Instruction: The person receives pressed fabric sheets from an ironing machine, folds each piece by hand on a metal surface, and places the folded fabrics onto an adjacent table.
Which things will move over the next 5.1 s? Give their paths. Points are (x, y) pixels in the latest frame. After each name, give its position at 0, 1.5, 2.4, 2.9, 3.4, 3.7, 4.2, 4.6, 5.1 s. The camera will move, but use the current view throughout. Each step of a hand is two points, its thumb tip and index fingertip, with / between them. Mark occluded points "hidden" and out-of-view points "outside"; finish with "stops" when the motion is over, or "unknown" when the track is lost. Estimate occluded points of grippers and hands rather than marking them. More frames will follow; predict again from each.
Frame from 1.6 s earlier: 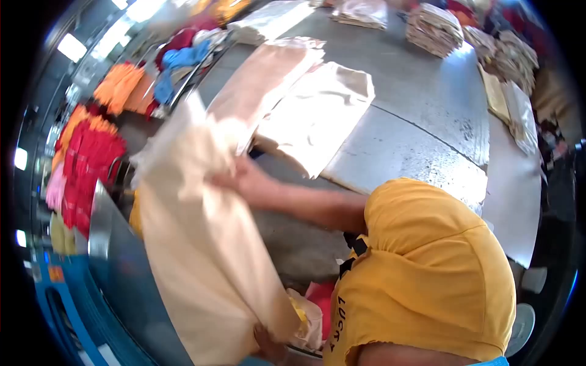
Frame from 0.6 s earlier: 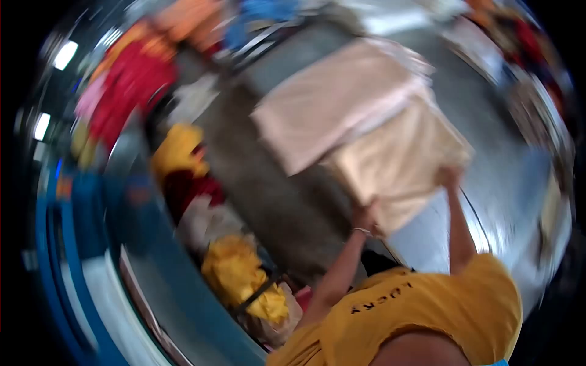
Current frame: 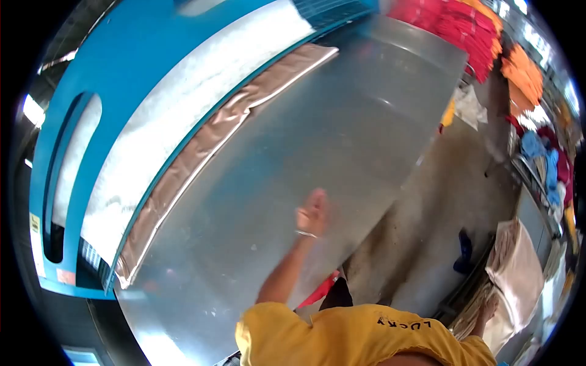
beige satin sheet: (481, 322) hidden hidden hidden hidden hidden (476, 338) stops
pale pink satin sheet: (201, 146) (269, 169) (244, 203) (324, 167) (274, 202) (264, 218) (435, 175) (543, 271) (537, 288)
left hand: (327, 202)/(326, 197) (317, 217)/(315, 207) (183, 276)/(186, 278) (370, 227)/(347, 199) (303, 259)/(299, 255) (258, 303)/(260, 293) (378, 244)/(377, 234) (504, 238)/(505, 229) (517, 269)/(519, 247)
right hand: (483, 298)/(495, 291) (453, 93)/(455, 90) (371, 157)/(370, 150) (397, 151)/(393, 145) (306, 250)/(282, 236) (271, 270)/(255, 261) (496, 188)/(489, 181) (559, 282)/(559, 276) (531, 310)/(532, 317)

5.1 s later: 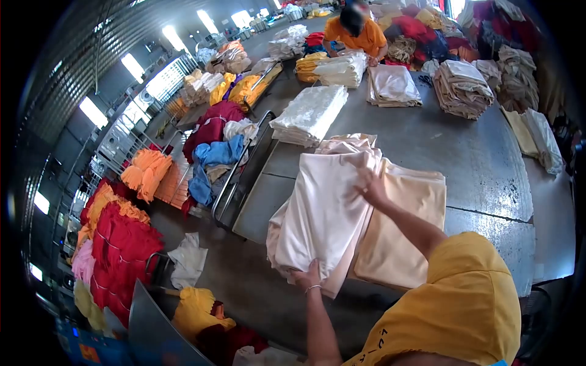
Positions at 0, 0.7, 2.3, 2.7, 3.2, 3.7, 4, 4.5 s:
pale pink satin sheet: (325, 212) (310, 221) stops
left hand: (315, 261)/(291, 266) outside outside unknown
right hand: (353, 187)/(360, 173) outside outside outside outside outside outside outside

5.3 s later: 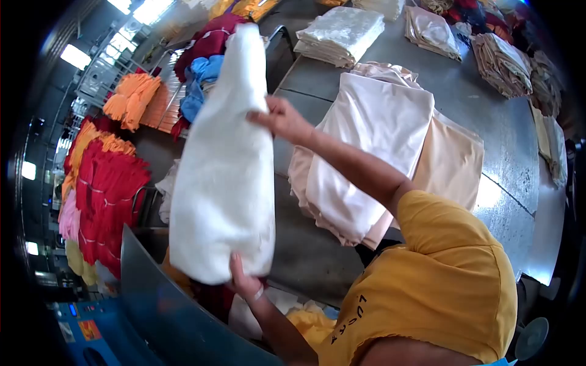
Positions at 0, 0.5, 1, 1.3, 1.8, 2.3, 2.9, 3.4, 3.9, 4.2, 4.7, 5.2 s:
pale pink satin sheet: (371, 151) (356, 150) (354, 175) (352, 164) stops
ivory damask sheet: (224, 169) (281, 120) stops
left hand: (235, 256)/(228, 246) (300, 198)/(295, 193) (333, 258)/(310, 246) (316, 343)/(306, 341) outside outside outside outside outside outside outside outside
right hand: (250, 117)/(247, 117) (347, 112)/(340, 97) (363, 128)/(366, 115) (298, 279)/(293, 273) (329, 308)/(330, 304) (321, 273)/(325, 269) (315, 289)/(318, 286) (327, 265)/(327, 263) (326, 269)/(323, 268) (271, 323)/(275, 326) outside outside

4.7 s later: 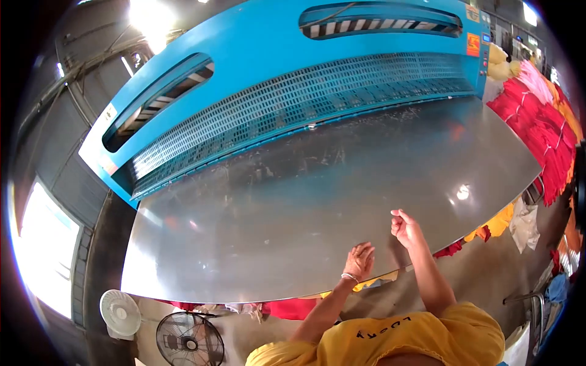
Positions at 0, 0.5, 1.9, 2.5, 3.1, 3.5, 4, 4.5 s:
golden beige satin sheet: hidden hidden hidden hidden (281, 144) (287, 155) (291, 189) (309, 199)
left hand: (371, 258)/(372, 248) (358, 260)/(361, 255) (320, 236)/(327, 238) (299, 228)/(309, 228) (259, 163)/(257, 153) (279, 209)/(278, 203) (246, 263)/(250, 253) (346, 184)/(339, 171)
right hand: (402, 212)/(396, 214) (390, 212)/(385, 209) (290, 225)/(293, 229) (312, 202)/(313, 202) (346, 200)/(347, 193) (353, 196)/(357, 192) (450, 191)/(450, 188) (351, 196)/(350, 184)

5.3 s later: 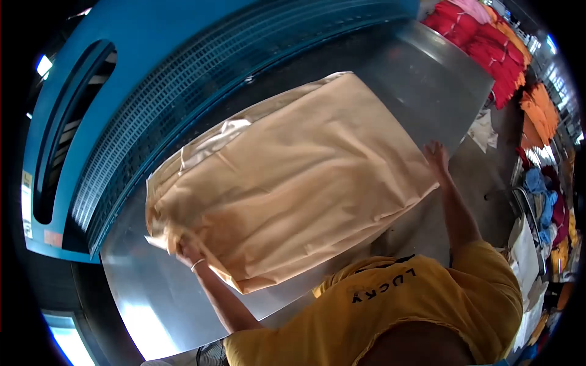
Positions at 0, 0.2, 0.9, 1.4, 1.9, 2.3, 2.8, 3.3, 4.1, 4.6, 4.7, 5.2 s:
golden beige satin sheet: (293, 183) (328, 165) (316, 188) (393, 225) (541, 295) (515, 308) (504, 297) (514, 274) stops
ivory damask sheet: (110, 105) (110, 105) (110, 105) (110, 105) (110, 105) (110, 105) (110, 105) (214, 99) (346, 95) (352, 102) (318, 122) (270, 166)
left hand: (187, 240)/(185, 236) (330, 197)/(327, 184) (301, 276)/(297, 270) (339, 237)/(331, 231) (514, 257)/(510, 247) (504, 293)/(501, 286) (411, 184)/(409, 178) (221, 132)/(215, 126) (272, 250)/(268, 244) (373, 143)/(358, 128) (298, 152)/(295, 140) (188, 256)/(190, 264)
right hand: (422, 148)/(425, 143) (414, 155)/(412, 153) (384, 160)/(376, 160) (412, 218)/(407, 210) unknown

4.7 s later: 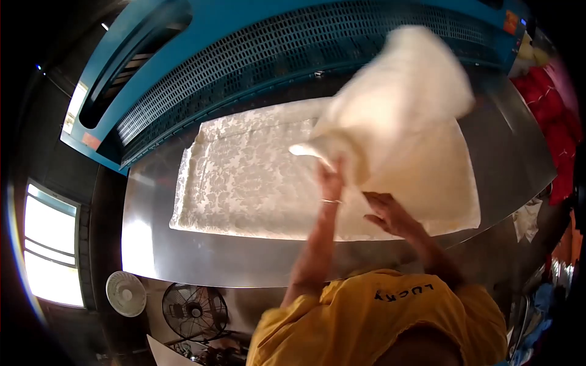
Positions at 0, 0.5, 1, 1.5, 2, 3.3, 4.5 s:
ivory damask sheet: (339, 160) (296, 173) (409, 208) (365, 204) (407, 237) (506, 362) hidden
peach satin sheet: (308, 50) (308, 50) (308, 50) (308, 50) (308, 50) (308, 50) (325, 77)
left hand: (328, 168)/(331, 155) (201, 209)/(200, 215) (381, 277)/(382, 251) (337, 277)/(333, 268) (340, 268)/(338, 260) (462, 268)/(465, 262) (323, 184)/(324, 181)
right hand: (369, 216)/(366, 195) (426, 216)/(431, 209) (460, 239)/(457, 232) (419, 220)/(411, 216) (426, 251)/(423, 246) (517, 306)/(517, 302) (370, 162)/(361, 165)

